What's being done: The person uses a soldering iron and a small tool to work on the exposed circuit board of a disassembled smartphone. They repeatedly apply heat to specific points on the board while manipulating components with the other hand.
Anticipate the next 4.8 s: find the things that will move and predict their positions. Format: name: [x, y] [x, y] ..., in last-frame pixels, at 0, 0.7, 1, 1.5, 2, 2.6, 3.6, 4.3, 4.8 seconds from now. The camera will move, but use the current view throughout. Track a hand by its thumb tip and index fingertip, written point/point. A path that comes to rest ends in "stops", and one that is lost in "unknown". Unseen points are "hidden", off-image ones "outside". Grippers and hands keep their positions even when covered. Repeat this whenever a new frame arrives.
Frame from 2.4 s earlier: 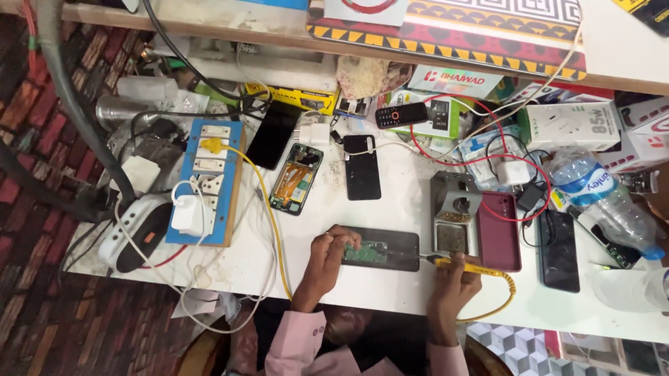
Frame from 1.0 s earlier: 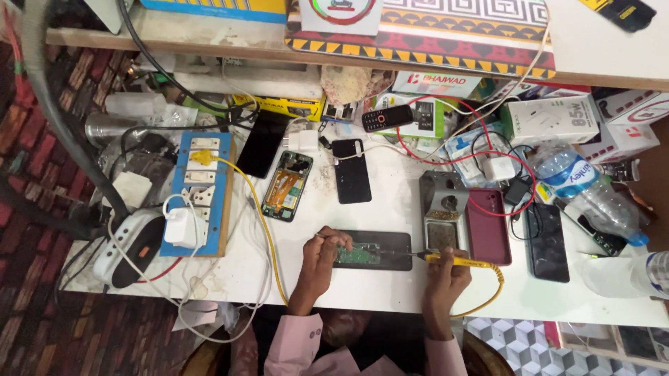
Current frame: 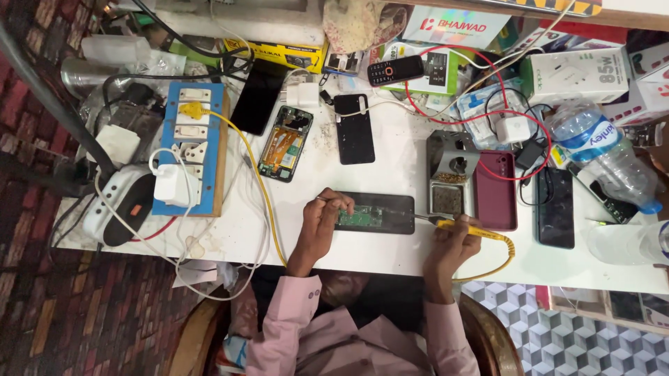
metal tweezers: [332, 203] [330, 200] [329, 200] [324, 196] stops
left hand: [339, 199]/[343, 210] [336, 196]/[342, 207] [336, 197]/[341, 207] [329, 191]/[336, 201] stops

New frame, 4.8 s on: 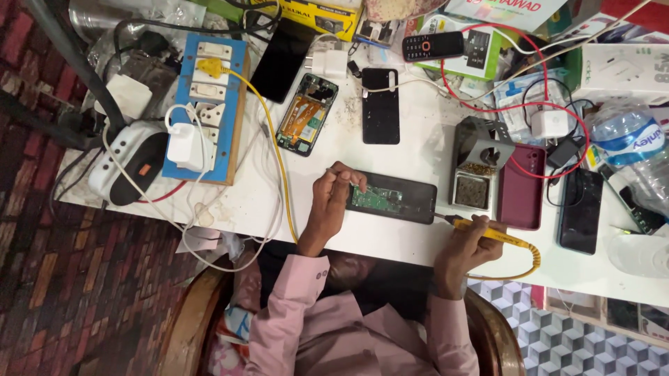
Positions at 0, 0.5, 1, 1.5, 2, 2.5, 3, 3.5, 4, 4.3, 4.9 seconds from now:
yellow soldering iron: [479, 230] [481, 232] [484, 227] [484, 231] [477, 229] [478, 223] [476, 223] [472, 219] stops
left hand: [348, 172]/[355, 184] [351, 169]/[359, 183] [353, 174]/[361, 187] [352, 175]/[360, 187] [349, 174]/[358, 185] [352, 170]/[358, 180] [337, 173]/[349, 184] [341, 175]/[350, 177] [339, 171]/[349, 175] [334, 170]/[344, 166] [327, 171]/[327, 150]
right hand: [485, 222]/[480, 222] [490, 220]/[475, 222] [488, 218]/[473, 223] [488, 219]/[474, 223] [483, 217]/[469, 220] [483, 211]/[469, 218] [481, 210]/[468, 220] stops

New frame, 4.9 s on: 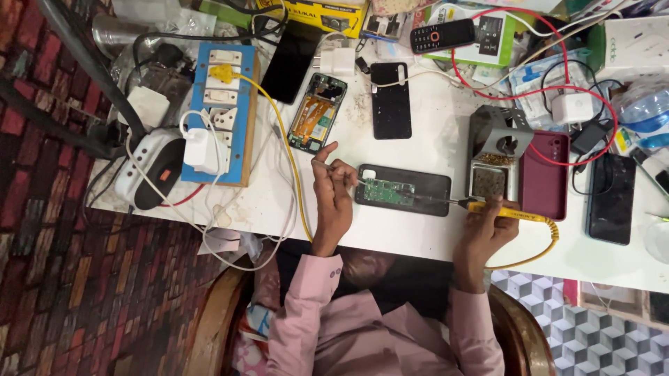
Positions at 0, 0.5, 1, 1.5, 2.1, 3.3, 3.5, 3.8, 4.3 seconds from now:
metal tweezers: [349, 178] [345, 176] [347, 173] [347, 176] [356, 172] [353, 162] [355, 170] [344, 182] [372, 156]
left hand: [340, 168]/[339, 147] [343, 170]/[345, 150] [344, 168]/[350, 149] [345, 165]/[351, 155] [351, 162]/[361, 167] [343, 149]/[358, 158] [343, 159]/[359, 168] [332, 171]/[347, 177] [355, 144]/[368, 150]
right hand: [500, 198]/[490, 206] [497, 197]/[487, 208] [496, 199]/[486, 207] [501, 199]/[487, 212] [500, 202]/[485, 212] [504, 203]/[493, 205] [503, 202]/[488, 205] [504, 206]/[492, 205] [508, 209]/[495, 210]

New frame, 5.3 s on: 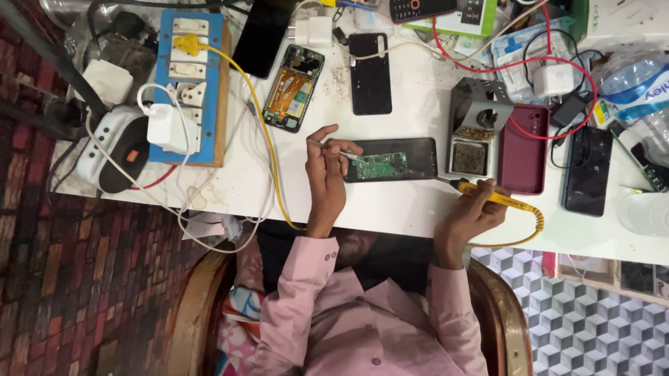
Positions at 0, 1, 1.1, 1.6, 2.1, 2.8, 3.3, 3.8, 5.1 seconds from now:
yellow soldering iron: [484, 193] [484, 194] [484, 195] [485, 197] [486, 200] [495, 206] [494, 205] [490, 203] [491, 198]
left hand: [331, 142]/[338, 131] [329, 140]/[339, 137] [330, 140]/[339, 138] [333, 140]/[344, 139] [337, 139]/[347, 139] [335, 135]/[348, 138] [328, 133]/[341, 131] [331, 137]/[342, 133] [330, 142]/[340, 146]
right hand: [493, 183]/[481, 185] [495, 185]/[483, 186] [494, 185]/[482, 185] [495, 188]/[487, 189] [497, 190]/[485, 192] [505, 199]/[490, 203] [503, 194]/[489, 198] [500, 193]/[491, 194] [503, 188]/[492, 189]

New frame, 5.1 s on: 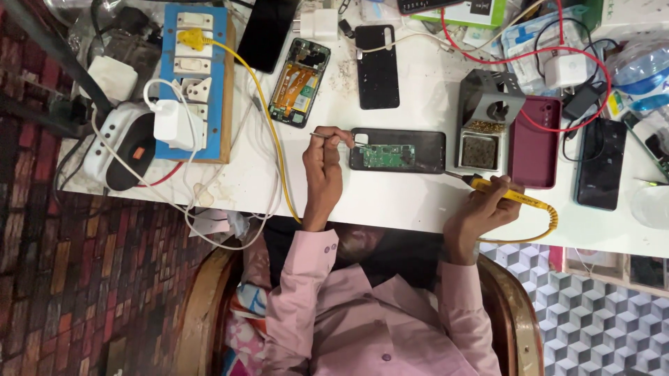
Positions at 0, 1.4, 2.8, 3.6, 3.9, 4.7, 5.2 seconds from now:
yellow soldering iron: [495, 190] [491, 195] [470, 185] [471, 182] [473, 171] [473, 176] [473, 179]
right hand: [508, 180]/[496, 182] [504, 180]/[492, 184] [479, 174]/[466, 185] [479, 170]/[466, 180] [481, 159]/[468, 172] [480, 161]/[466, 177] [479, 166]/[470, 181]

